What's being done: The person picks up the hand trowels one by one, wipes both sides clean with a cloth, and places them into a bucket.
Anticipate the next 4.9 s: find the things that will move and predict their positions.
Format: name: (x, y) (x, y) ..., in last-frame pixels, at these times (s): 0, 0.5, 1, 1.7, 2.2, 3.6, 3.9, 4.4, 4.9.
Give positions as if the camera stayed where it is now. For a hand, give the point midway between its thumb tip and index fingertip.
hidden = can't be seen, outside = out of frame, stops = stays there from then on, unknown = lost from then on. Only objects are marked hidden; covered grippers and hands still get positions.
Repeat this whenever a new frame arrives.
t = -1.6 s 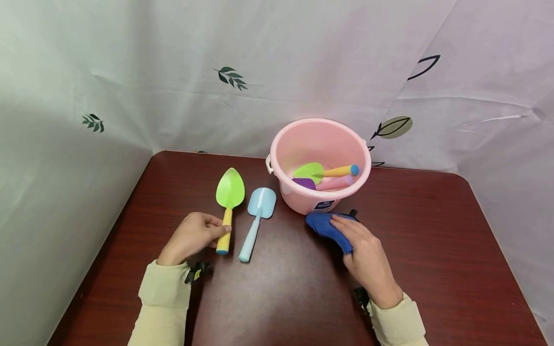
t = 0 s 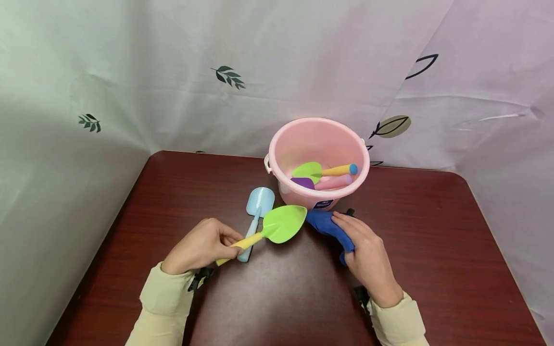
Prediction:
green trowel with yellow handle: (265, 233) (273, 233) (278, 234) (287, 237) (283, 235) (283, 232) (284, 231) (281, 228) (276, 227)
blue cloth: (331, 228) (333, 226) (337, 222) (333, 224) (314, 236) (319, 232) (321, 233) (320, 229) (324, 225)
left hand: (235, 253) (244, 246) (250, 243) (262, 239) (266, 237) (265, 231) (261, 230) (256, 227) (248, 226)
right hand: (342, 232) (343, 228) (347, 223) (340, 228) (316, 249) (311, 251) (314, 250) (324, 243) (337, 238)

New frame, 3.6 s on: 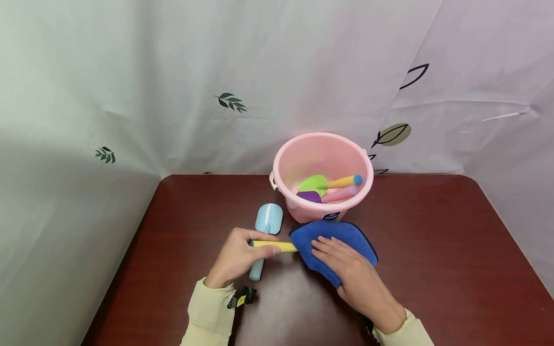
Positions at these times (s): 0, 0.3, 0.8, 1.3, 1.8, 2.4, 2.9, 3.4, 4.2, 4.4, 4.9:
blue cloth: (329, 245) (331, 246) (330, 242) (333, 238) (337, 237) (333, 242) (326, 246) (327, 247) (329, 246) (331, 244) (328, 241)
left hand: (275, 248) (271, 247) (265, 244) (258, 243) (263, 246) (276, 248) (277, 247) (279, 247) (276, 245) (274, 245) (268, 243)
right hand: (323, 265) (326, 264) (335, 257) (348, 251) (349, 244) (335, 251) (325, 265) (322, 267) (326, 265) (329, 263) (338, 257)

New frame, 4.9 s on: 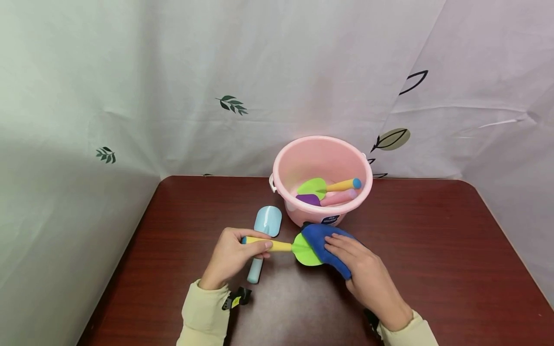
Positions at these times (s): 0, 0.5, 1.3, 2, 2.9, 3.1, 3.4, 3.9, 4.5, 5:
blue cloth: (327, 244) (329, 242) (343, 241) (343, 241) (342, 240) (341, 240) (339, 240) (333, 244) (322, 247) (324, 245)
left hand: (267, 245) (263, 244) (256, 242) (260, 242) (266, 246) (268, 246) (271, 247) stops
right hand: (336, 260) (340, 257) (354, 246) (354, 245) (353, 244) (354, 245) (349, 246) (341, 251) (331, 265) (332, 260)

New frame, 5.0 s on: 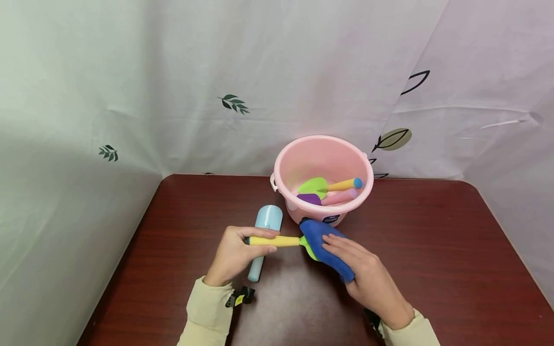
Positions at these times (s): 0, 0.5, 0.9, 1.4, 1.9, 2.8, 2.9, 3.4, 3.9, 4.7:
green trowel with yellow handle: (299, 241) (296, 239) (293, 238) (288, 237) (290, 242) (297, 246) (295, 245) (296, 245) (300, 242) (294, 239)
blue cloth: (325, 244) (327, 243) (330, 244) (333, 244) (340, 243) (324, 249) (321, 248) (321, 248) (326, 245) (330, 244)
left hand: (273, 244) (269, 242) (264, 242) (259, 240) (261, 244) (281, 248) (280, 248) (279, 248) (274, 245) (266, 242)
right hand: (332, 259) (337, 257) (340, 256) (344, 255) (351, 246) (332, 260) (329, 262) (327, 263) (334, 260) (339, 257)

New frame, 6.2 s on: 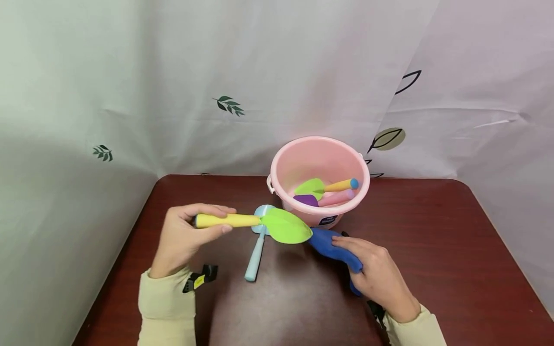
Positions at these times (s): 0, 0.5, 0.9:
green trowel with yellow handle: (261, 220) (269, 173) (292, 167)
left hand: (225, 222) (237, 171) (272, 161)

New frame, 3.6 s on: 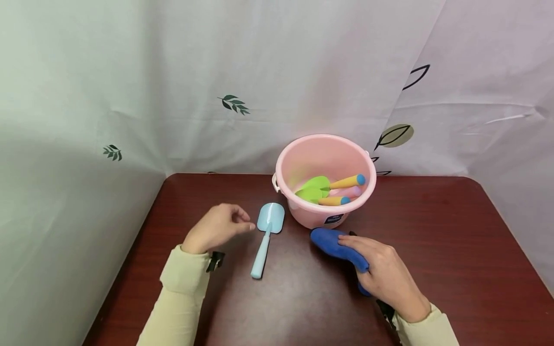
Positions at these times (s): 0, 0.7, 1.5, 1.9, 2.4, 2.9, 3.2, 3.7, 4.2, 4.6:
light blue trowel: (266, 237) (266, 237) (267, 237) (266, 237) (259, 237) (270, 256) (280, 252) (286, 255) (297, 262) (299, 259)
blue cloth: (338, 246) (338, 246) (339, 246) (340, 245) (341, 246) (344, 243) (346, 242) (350, 241) (338, 244) (322, 250)
left hand: (245, 227) (254, 262) (257, 267) (254, 267) (242, 266) (239, 284) (246, 276) (249, 264) (265, 263) (269, 260)
right hand: (347, 253) (348, 254) (349, 253) (349, 253) (351, 252) (353, 249) (354, 247) (358, 241) (344, 249) (322, 263)

